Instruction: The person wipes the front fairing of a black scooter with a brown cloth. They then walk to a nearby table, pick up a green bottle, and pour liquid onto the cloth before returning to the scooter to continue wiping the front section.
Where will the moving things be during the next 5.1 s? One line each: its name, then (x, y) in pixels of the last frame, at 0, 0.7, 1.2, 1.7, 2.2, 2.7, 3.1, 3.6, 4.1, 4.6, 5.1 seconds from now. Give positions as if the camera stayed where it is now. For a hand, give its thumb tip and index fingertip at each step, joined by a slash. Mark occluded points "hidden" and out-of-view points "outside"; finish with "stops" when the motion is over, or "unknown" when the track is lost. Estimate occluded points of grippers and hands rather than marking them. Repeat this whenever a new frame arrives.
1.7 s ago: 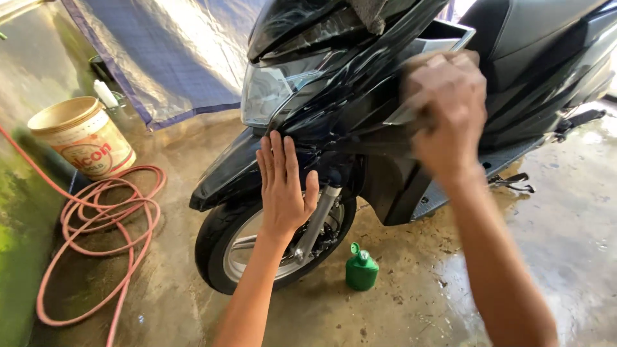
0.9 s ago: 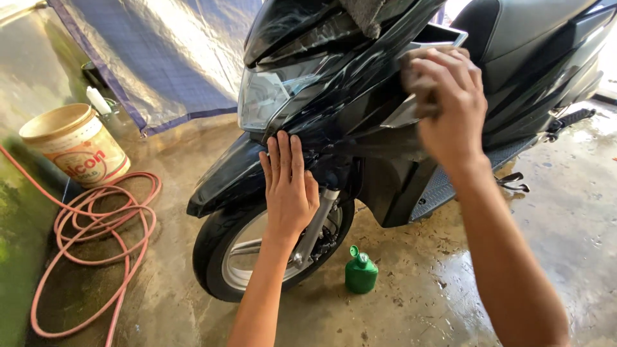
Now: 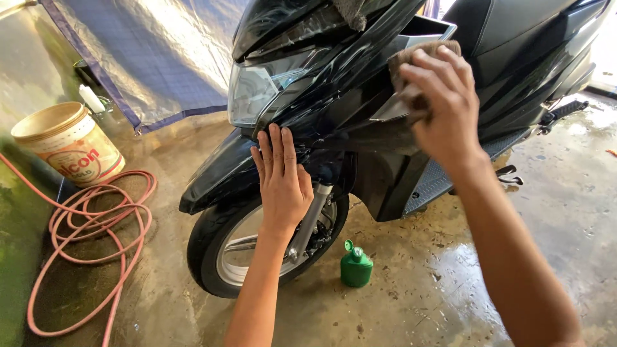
brown wiping cloth: (419, 75) (346, 140) (360, 132) (395, 100) (399, 93) (416, 81) (399, 101) (408, 90) (387, 96) (349, 136) (359, 161)
left hand: (299, 166)/(286, 131) (298, 167)/(284, 131) (300, 169)/(285, 134) (302, 169)/(286, 133) (301, 167)/(285, 133) (303, 166)/(286, 132) (302, 166)/(288, 131) (300, 166)/(288, 131) (288, 163)/(279, 128) stops
right hand: (411, 92)/(405, 68) (341, 166)/(323, 140) (344, 149)/(336, 125) (387, 98)/(375, 111) (403, 127)/(385, 84) (416, 102)/(406, 66) (389, 104)/(372, 97) (397, 108)/(394, 75) (378, 128)/(368, 81) (335, 150)/(317, 132) (352, 168)/(336, 159)

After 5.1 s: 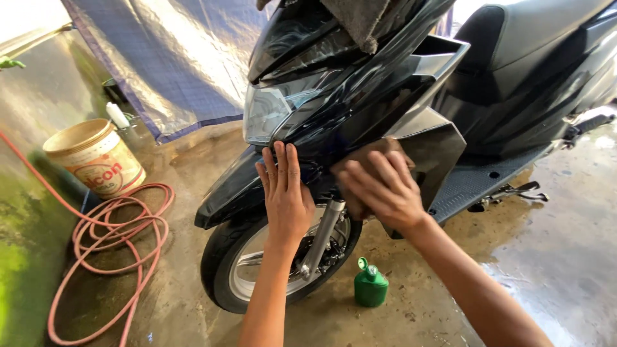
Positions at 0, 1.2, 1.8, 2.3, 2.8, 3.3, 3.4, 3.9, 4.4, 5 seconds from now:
brown wiping cloth: (368, 173) (355, 176) (342, 177) (377, 179) (426, 173) (340, 173) (371, 176) (383, 178) (397, 177) (332, 177)
right hand: (361, 181)/(345, 171) (346, 175)/(333, 162) (335, 183)/(316, 173) (383, 187)/(352, 179) (416, 191)/(408, 168) (337, 182)/(314, 176) (376, 183)/(349, 175) (383, 189)/(360, 174) (390, 182)/(377, 172) (326, 181)/(307, 174)

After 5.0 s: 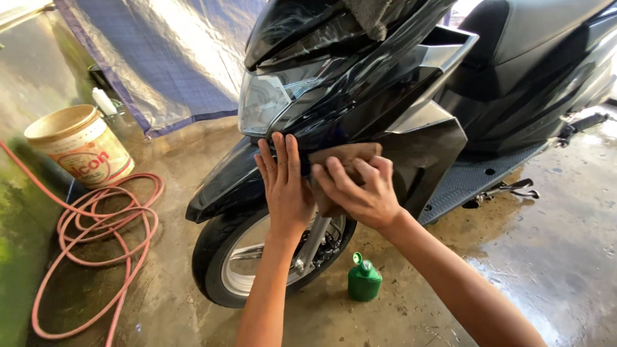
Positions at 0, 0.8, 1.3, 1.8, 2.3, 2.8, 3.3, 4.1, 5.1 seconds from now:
brown wiping cloth: (341, 173) (398, 179) (410, 177) (382, 174) (430, 172) (375, 171) (441, 180) (457, 162) (407, 168)
right hand: (335, 178)/(315, 170) (398, 184)/(376, 173) (395, 196)/(387, 172) (372, 179)/(362, 164) (423, 177)/(413, 163) (373, 175)/(349, 163) (437, 183)/(428, 168) (446, 162)/(451, 141) (395, 171)/(396, 148)

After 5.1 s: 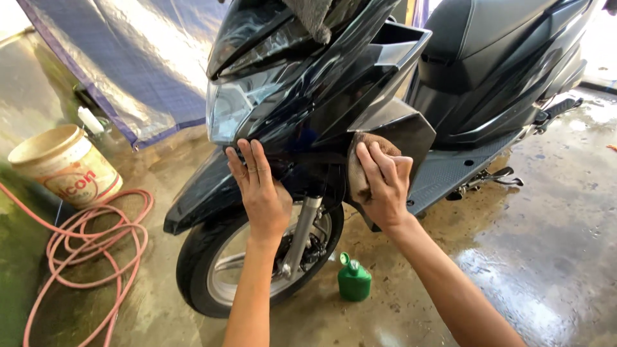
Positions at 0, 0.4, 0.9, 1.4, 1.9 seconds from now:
brown wiping cloth: (369, 164) (413, 145) (428, 145) (317, 195) (348, 191)
left hand: (263, 171)/(257, 141) (266, 172)/(259, 141) (265, 170)/(259, 139) (265, 177)/(262, 140) (332, 205)/(321, 177)
right hand: (360, 168)/(356, 145) (405, 155)/(406, 130) (416, 153)/(422, 124) (325, 215)/(308, 178) (348, 191)/(346, 170)

